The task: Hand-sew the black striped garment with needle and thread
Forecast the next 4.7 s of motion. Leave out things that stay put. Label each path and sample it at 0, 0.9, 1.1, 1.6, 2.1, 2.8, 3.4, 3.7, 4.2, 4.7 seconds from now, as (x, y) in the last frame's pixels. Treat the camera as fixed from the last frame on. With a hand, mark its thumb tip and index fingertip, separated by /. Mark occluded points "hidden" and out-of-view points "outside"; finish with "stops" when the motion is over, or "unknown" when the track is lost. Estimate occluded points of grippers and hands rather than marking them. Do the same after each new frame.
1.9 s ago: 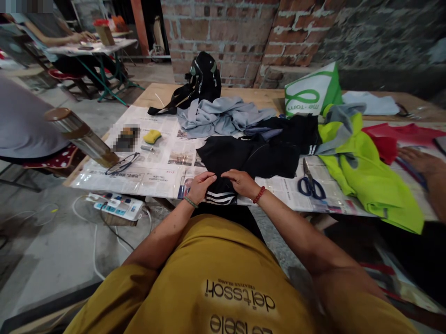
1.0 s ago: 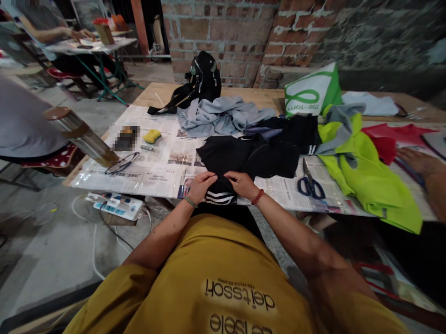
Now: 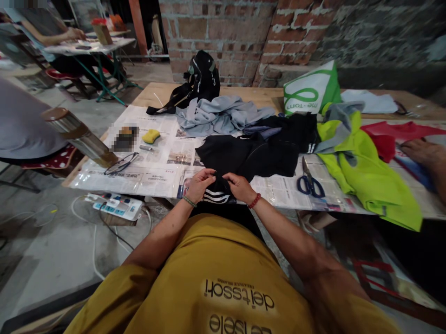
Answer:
sewing needle with thread: (222, 176) (229, 173) (218, 179) (221, 177) (219, 176) (218, 175) (220, 164) (222, 155) (237, 127) (246, 113)
right hand: (224, 181)/(220, 182) (231, 177)/(229, 172) (220, 183)/(218, 179) (223, 178)/(219, 179) (221, 178)/(217, 178) (217, 177)/(218, 179) (222, 157)/(222, 160) (229, 146)/(229, 143) (245, 120)/(242, 119) (252, 110)/(247, 107)

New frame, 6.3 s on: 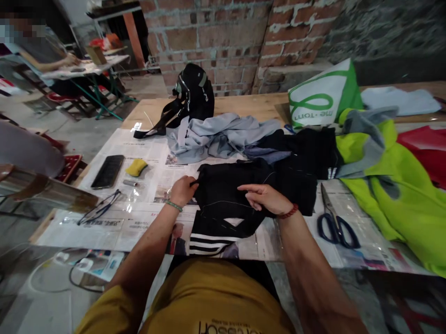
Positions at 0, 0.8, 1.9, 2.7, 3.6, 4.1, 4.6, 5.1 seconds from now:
black garment with white stripes: (244, 197) (235, 194) (238, 195) (243, 194) (240, 187) (238, 190) stops
sewing needle with thread: (238, 189) (241, 196) (244, 190) (246, 185) (272, 171) (237, 224) (218, 228) (217, 242)
left hand: (197, 184)/(196, 183) (186, 174)/(180, 161) (206, 187)/(213, 186) (215, 170)/(219, 171) (204, 192)/(211, 190) (214, 229)/(219, 216) (219, 243)/(228, 231) (217, 244)/(220, 248)
right hand: (245, 195)/(237, 189) (248, 202)/(240, 197) (246, 193)/(243, 190) (244, 189)/(246, 180) (270, 176)/(268, 172) (240, 230)/(234, 225) (223, 234)/(216, 229) (270, 185)/(264, 180)

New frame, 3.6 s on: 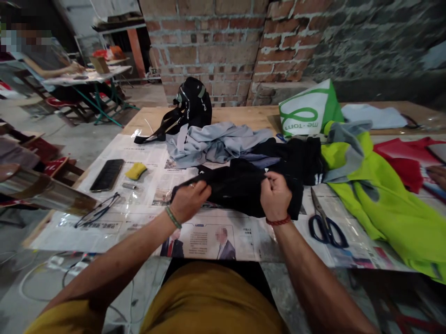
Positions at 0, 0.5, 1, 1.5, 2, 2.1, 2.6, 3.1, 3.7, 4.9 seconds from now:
sewing needle with thread: (266, 173) (234, 222) (216, 227) (216, 241) (219, 227) (213, 224) (213, 233) (225, 229) (225, 227) (228, 220)
left hand: (203, 193)/(210, 191) (212, 228)/(218, 216) (217, 243)/(226, 231) (215, 243)/(219, 247) (215, 228)/(218, 232) (211, 225)/(214, 227) (202, 238)/(213, 233) (213, 235)/(222, 239) (220, 234)/(223, 236) (228, 222)/(228, 226)
right hand: (264, 178)/(262, 175) (238, 228)/(232, 224) (222, 232)/(215, 227) (264, 185)/(258, 180) (240, 191)/(237, 185) (240, 191)/(237, 186) (242, 192)/(237, 186) (242, 191)/(237, 186) (241, 191)/(237, 186) (234, 198)/(232, 189)

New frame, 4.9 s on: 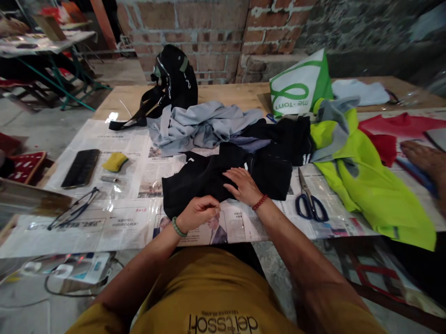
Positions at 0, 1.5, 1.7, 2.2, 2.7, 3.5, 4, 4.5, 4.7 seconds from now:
sewing needle with thread: (219, 208) hidden (95, 261) (221, 297) (208, 271) (223, 288) (375, 255) (380, 264) (381, 268)
right hand: (225, 185)/(222, 175) (224, 199)/(221, 180) (223, 199)/(221, 181) (223, 214)/(218, 197) (212, 266)/(207, 260) (227, 282)/(230, 272) (392, 249)/(419, 271) unknown

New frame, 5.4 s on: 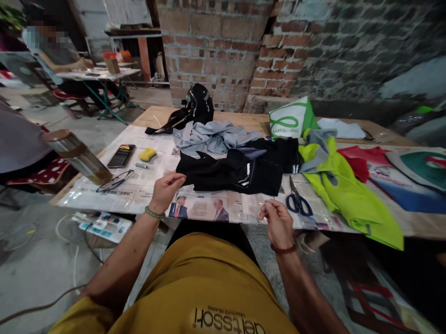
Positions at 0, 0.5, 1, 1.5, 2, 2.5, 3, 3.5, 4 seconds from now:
sewing needle with thread: (264, 206) (257, 209) (243, 175) stops
left hand: (185, 179)/(185, 177) (166, 187)/(158, 181) (227, 191)/(232, 183) (230, 181)/(232, 183) (173, 149)/(174, 142) (134, 150)/(123, 145) (136, 151)/(120, 147) (140, 144)/(127, 137) (239, 188)/(240, 174)
right hand: (266, 203)/(266, 203) (258, 207)/(258, 207) (244, 172)/(244, 172) stops

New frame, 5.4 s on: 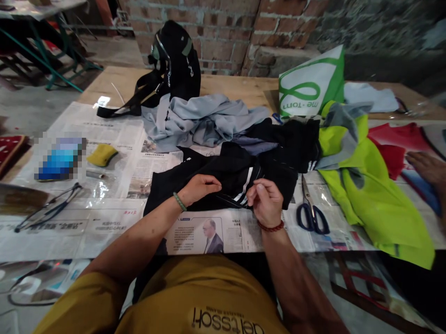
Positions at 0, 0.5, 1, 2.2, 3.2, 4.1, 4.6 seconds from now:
sewing needle with thread: (254, 184) (230, 191) (231, 190) (232, 191) (227, 181) (228, 178) (232, 166)
left hand: (222, 187)/(221, 188) (222, 185)/(225, 185) (224, 187)/(228, 188) (228, 193)/(233, 194) (226, 192)/(232, 189) (224, 191)/(222, 191) (220, 194)/(218, 195)
right hand: (258, 186)/(253, 183) (233, 196)/(227, 194) (234, 196)/(228, 193) (234, 195)/(229, 192) (231, 179)/(229, 184) (227, 176)/(228, 178) (232, 159)/(235, 162)

